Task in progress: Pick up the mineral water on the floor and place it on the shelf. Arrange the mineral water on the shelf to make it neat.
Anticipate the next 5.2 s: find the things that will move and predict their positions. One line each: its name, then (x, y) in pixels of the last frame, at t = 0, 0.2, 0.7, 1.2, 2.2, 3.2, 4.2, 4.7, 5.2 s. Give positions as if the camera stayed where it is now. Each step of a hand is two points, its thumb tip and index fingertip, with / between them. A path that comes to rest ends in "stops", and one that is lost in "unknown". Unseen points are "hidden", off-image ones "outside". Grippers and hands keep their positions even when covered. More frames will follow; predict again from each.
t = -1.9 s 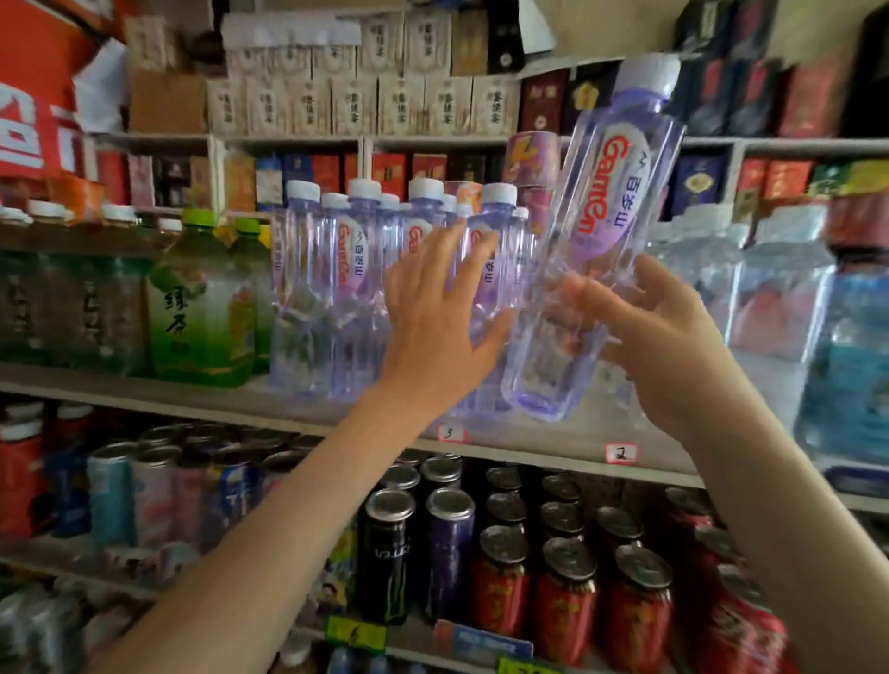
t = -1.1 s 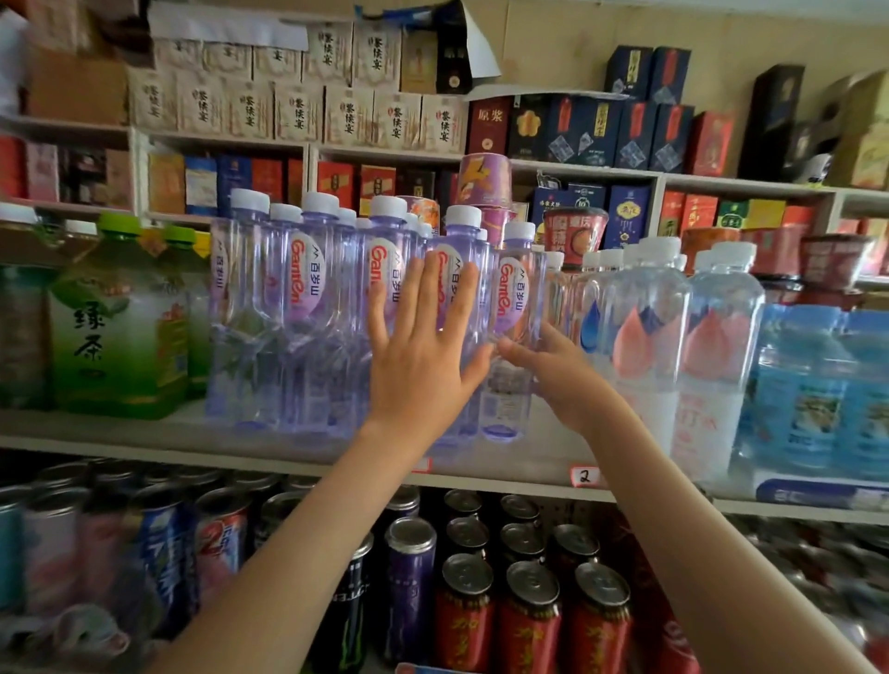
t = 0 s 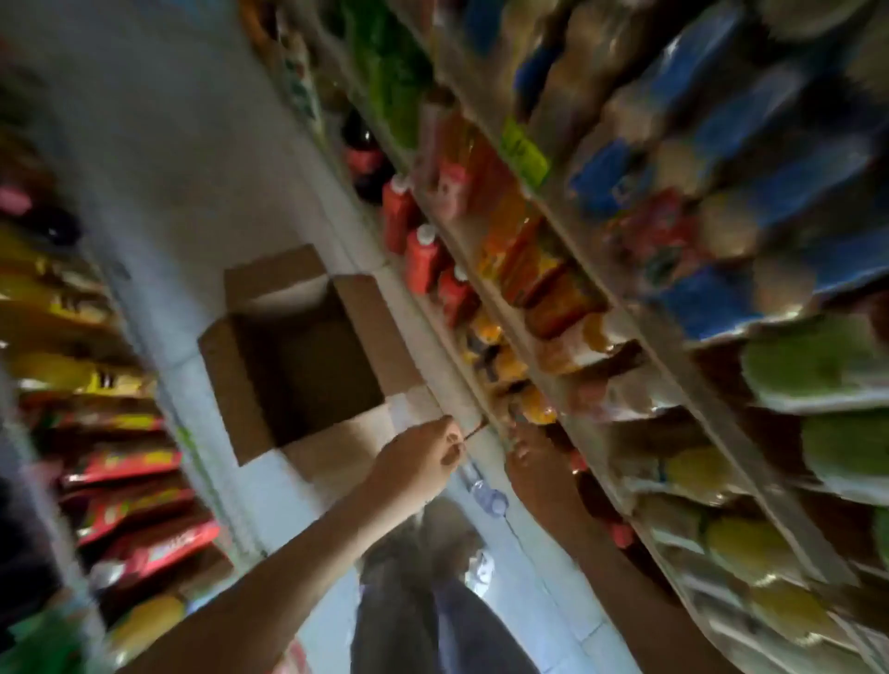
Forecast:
clear purple Ganten water bottle: (485, 493) (485, 493) (480, 488) (522, 343) hidden hidden hidden hidden hidden
left hand: (461, 434)/(458, 434) (431, 464)/(430, 466) (448, 477)/(448, 470) (526, 385)/(516, 331) unknown
right hand: (511, 450)/(510, 435) (493, 497)/(503, 487) (483, 492)/(495, 481) (529, 347)/(550, 316) unknown

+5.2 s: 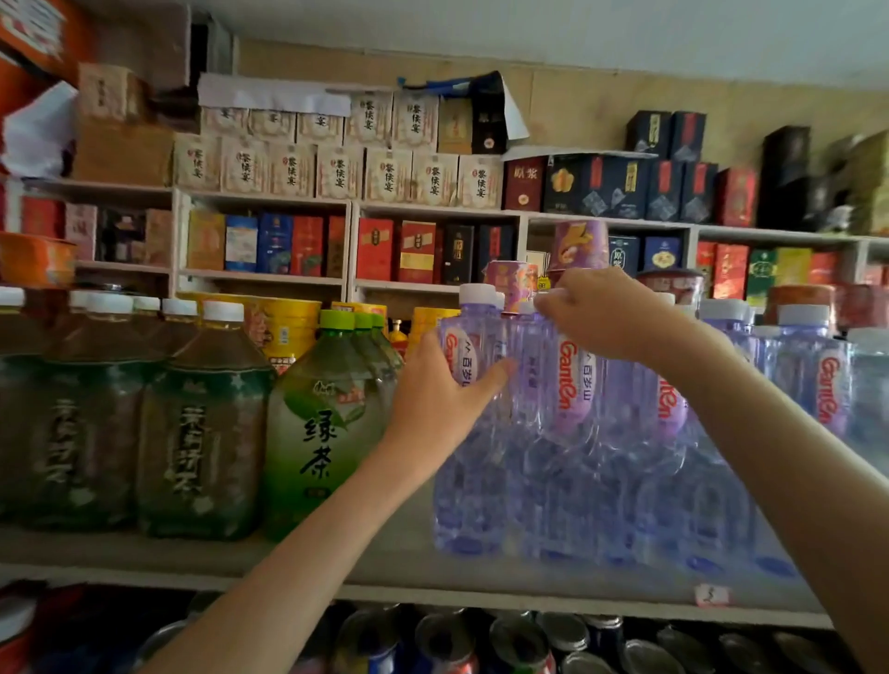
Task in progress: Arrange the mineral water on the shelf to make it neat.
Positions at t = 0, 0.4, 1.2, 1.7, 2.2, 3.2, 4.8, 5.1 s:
left hand: (515, 360)/(471, 338) (525, 345)/(484, 335) (451, 257)/(488, 317) (453, 241)/(453, 292) (477, 316)/(496, 305) (610, 360)/(589, 306) (563, 312)/(569, 323) (572, 276)/(558, 295)
right hand: (562, 289)/(550, 296) (546, 283)/(540, 322) (539, 307)/(547, 320) (538, 278)/(544, 290) (522, 306)/(532, 318) (627, 313)/(624, 317) (592, 314)/(601, 329) (607, 307)/(591, 308)

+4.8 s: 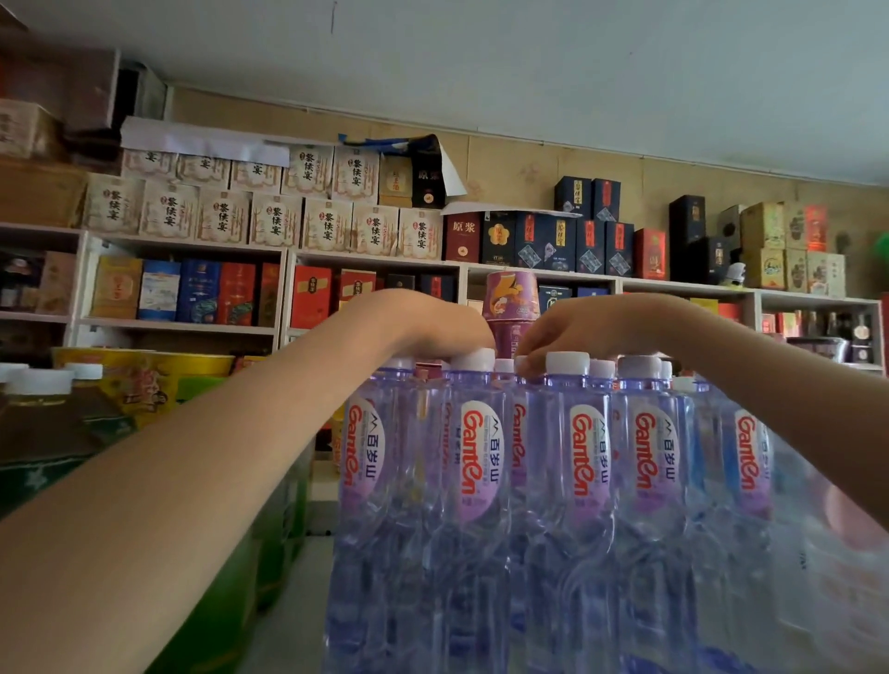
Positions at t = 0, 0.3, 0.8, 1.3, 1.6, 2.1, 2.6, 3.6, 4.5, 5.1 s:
clear purple Ganten water bottle: (572, 517) (572, 517) (572, 517) (572, 517) (572, 517) (572, 517) (550, 515) (556, 507) (567, 464) (567, 464)
clear purple Ganten water bottle: (650, 514) (650, 514) (650, 514) (650, 514) (650, 514) (650, 514) (650, 514) (626, 510) (630, 500) (630, 500)
left hand: (479, 368)/(486, 379) (487, 328)/(477, 348) (483, 355)/(465, 370) (481, 349)/(460, 355) (469, 364)/(454, 369) (549, 325)/(492, 370) (612, 392)/(559, 368) (603, 396)/(558, 389) (516, 362)/(490, 363) (515, 368)/(492, 367)
right hand: (510, 369)/(520, 386) (528, 360)/(514, 360) (493, 362)/(501, 368) (501, 352)/(500, 355) (501, 358)/(505, 372) (568, 339)/(562, 346) (575, 366)/(576, 378) (619, 386)/(612, 383) (534, 373)/(537, 375) (561, 331)/(550, 337)

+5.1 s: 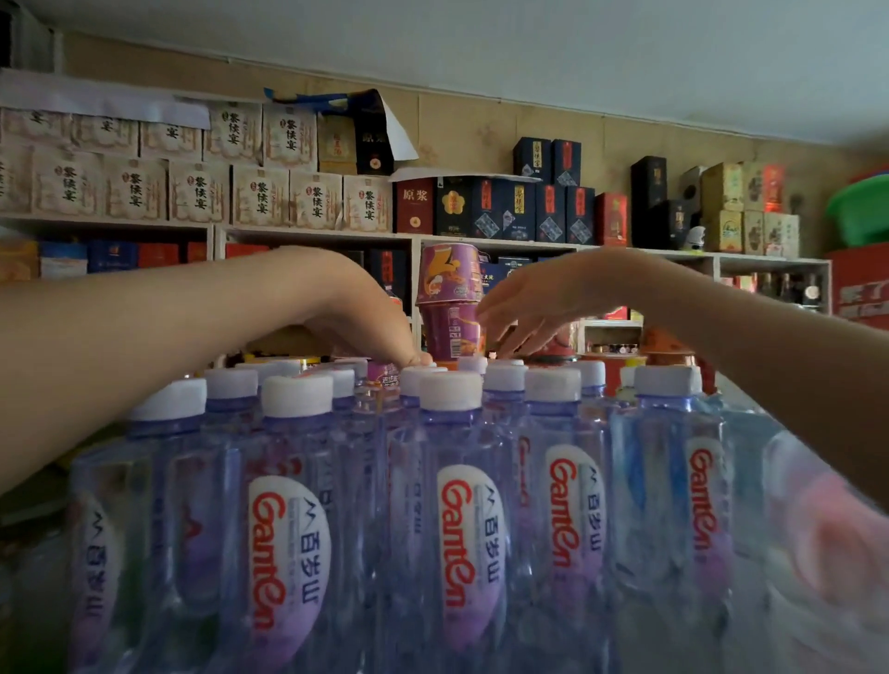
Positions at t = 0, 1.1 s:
clear purple Ganten water bottle: (681, 542) (634, 528)
left hand: (420, 373)/(401, 368) (639, 503)/(519, 374)
right hand: (481, 321)/(473, 327) (636, 522)/(633, 514)

